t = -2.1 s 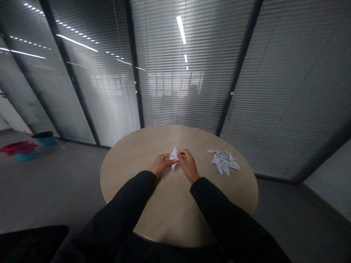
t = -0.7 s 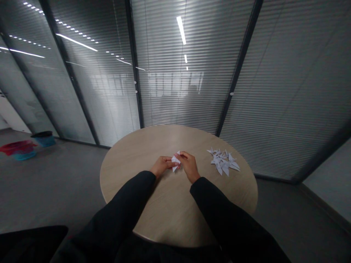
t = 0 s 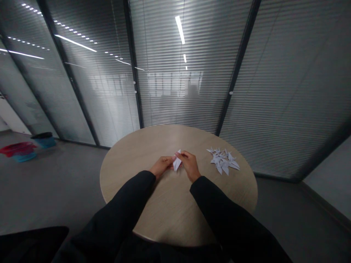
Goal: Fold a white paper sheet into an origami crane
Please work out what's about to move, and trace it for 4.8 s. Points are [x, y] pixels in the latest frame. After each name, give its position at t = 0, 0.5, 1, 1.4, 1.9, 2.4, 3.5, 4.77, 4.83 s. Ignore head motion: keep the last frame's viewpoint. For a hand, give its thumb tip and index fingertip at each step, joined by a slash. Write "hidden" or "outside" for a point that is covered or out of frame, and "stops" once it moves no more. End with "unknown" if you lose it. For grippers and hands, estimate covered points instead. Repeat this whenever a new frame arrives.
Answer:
partly folded white origami paper: [177, 161] [178, 161] [177, 161] [176, 159] [177, 159] [179, 157] [175, 154] [170, 165] [171, 166]
left hand: [177, 158]/[180, 164] [178, 158]/[181, 164] [180, 162]/[181, 166] [180, 163]/[180, 166] [181, 165]/[180, 167] [180, 163]/[179, 167] [174, 158]/[172, 162] [171, 154]/[171, 158] [172, 155]/[173, 159]
right hand: [175, 153]/[176, 158] [175, 153]/[177, 156] [176, 153]/[177, 155] [174, 154]/[175, 152] [176, 154]/[177, 157] [179, 152]/[178, 154] [174, 153]/[175, 154] [171, 158]/[171, 150] [171, 159]/[171, 149]

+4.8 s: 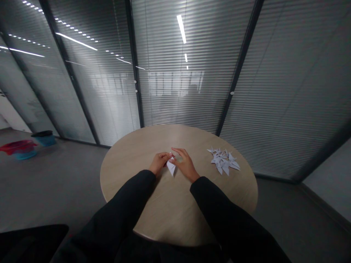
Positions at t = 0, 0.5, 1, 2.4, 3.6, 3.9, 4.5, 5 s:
partly folded white origami paper: [172, 166] [173, 164] [173, 164] [167, 157] [170, 157] [170, 159] [173, 155] [172, 154]
left hand: [173, 154]/[173, 158] [167, 147]/[174, 157] unknown
right hand: [171, 159]/[172, 149] [172, 159]/[171, 150] [172, 159]/[172, 151] [169, 163]/[168, 162] [174, 155]/[173, 155] [174, 157]/[173, 157] [177, 154]/[176, 155] [175, 155]/[176, 156]

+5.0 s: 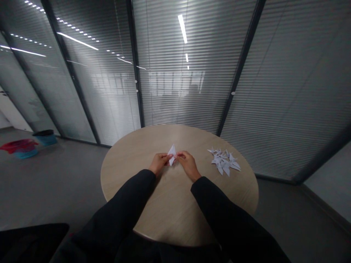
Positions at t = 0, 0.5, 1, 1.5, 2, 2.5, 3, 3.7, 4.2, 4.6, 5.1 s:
partly folded white origami paper: [172, 154] [174, 154] [176, 154] [179, 155] [179, 155] [179, 155] [175, 155] stops
left hand: [174, 155]/[174, 160] [176, 159]/[176, 160] [177, 161]/[176, 162] [178, 161]/[177, 163] [179, 160]/[176, 165] [177, 159]/[173, 161] [177, 159]/[177, 152] [173, 155]/[175, 155] [173, 154]/[173, 157] stops

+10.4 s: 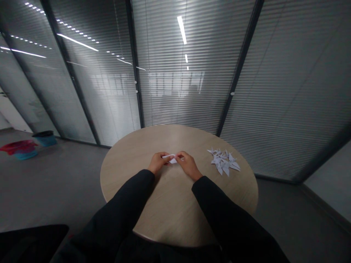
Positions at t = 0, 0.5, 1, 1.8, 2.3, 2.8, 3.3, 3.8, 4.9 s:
right hand: [176, 157]/[176, 158] [175, 157]/[176, 159] [175, 157]/[177, 159] [174, 158]/[172, 156] [172, 161]/[170, 160] [172, 161]/[171, 160] [172, 162]/[172, 161] [172, 163]/[172, 161] [175, 157]/[176, 157]

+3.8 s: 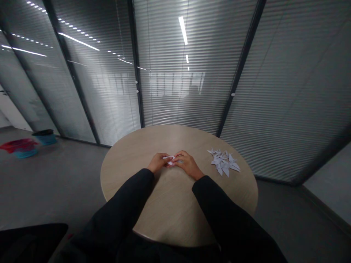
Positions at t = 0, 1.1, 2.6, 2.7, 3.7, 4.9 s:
right hand: [172, 163]/[172, 162] [175, 157]/[176, 157] [176, 156]/[177, 158] [176, 157]/[177, 158] [175, 157]/[180, 148] [176, 158]/[179, 151]

